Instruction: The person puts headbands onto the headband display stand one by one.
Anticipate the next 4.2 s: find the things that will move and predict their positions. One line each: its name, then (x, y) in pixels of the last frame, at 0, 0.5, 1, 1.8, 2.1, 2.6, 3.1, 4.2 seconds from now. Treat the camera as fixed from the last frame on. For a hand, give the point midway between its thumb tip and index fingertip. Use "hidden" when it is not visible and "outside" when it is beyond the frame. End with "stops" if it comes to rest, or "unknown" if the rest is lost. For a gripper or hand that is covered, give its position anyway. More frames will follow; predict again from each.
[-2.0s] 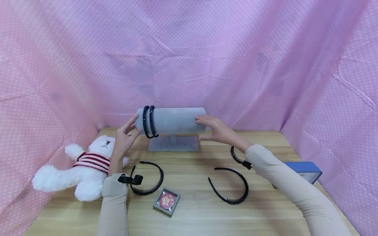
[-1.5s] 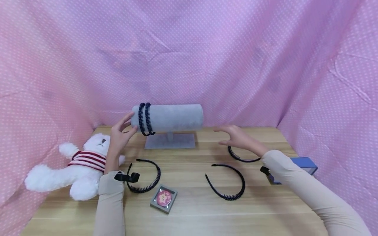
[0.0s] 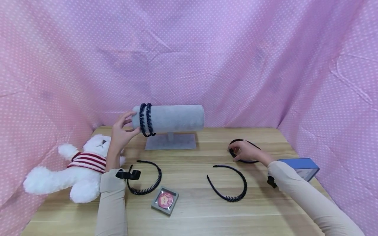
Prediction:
black toothed headband: (243, 151) (241, 150) (238, 147) (236, 143) (232, 141) (224, 133) (218, 125) (202, 117)
right hand: (230, 156) (230, 157) (232, 156) (232, 143) (231, 139) (224, 130) (218, 121) (199, 116)

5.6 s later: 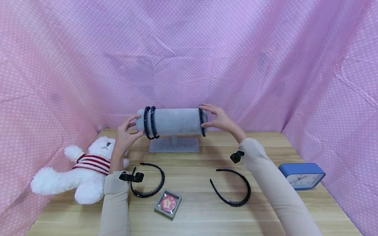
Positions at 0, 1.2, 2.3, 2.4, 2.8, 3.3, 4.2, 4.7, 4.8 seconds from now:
black toothed headband: (202, 121) (199, 122) (186, 122) (185, 122) (183, 122) (180, 123) (176, 123) (170, 123) (169, 123)
right hand: (199, 116) (195, 118) (182, 117) (181, 117) (179, 117) (175, 117) (171, 117) unknown

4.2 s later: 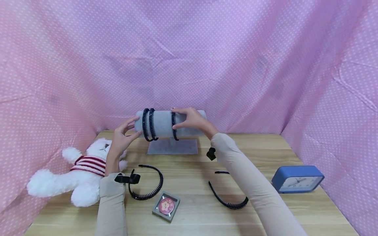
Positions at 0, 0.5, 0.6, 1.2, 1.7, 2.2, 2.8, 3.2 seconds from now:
black toothed headband: (174, 125) (169, 125) (168, 125) (164, 125) (161, 125) stops

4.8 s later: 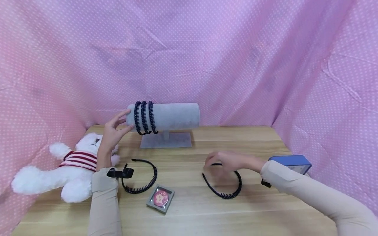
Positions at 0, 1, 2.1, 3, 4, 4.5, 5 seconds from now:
black toothed headband: (223, 181) (221, 167) (221, 164) (215, 152) (220, 136) (218, 129) (214, 124)
right hand: (210, 177) (206, 177) (226, 176) (219, 162) (221, 135) (220, 126) (216, 120)

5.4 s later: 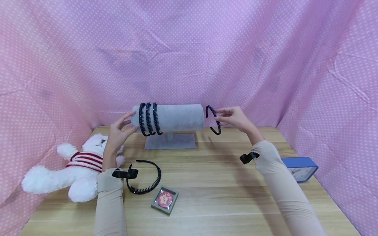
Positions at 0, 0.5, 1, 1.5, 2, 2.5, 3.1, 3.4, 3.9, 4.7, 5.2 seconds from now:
black toothed headband: (213, 120) (208, 117) (205, 116) (203, 117) (201, 117) (201, 118) (201, 117) (201, 117) (199, 117) (194, 118) (188, 118)
right hand: (215, 115) (208, 111) (203, 111) (201, 111) (200, 111) (201, 114) (200, 113) (198, 113) (196, 113) (190, 113) (184, 113)

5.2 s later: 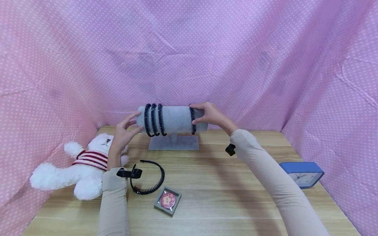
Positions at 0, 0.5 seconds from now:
right hand: (189, 114) (181, 114)

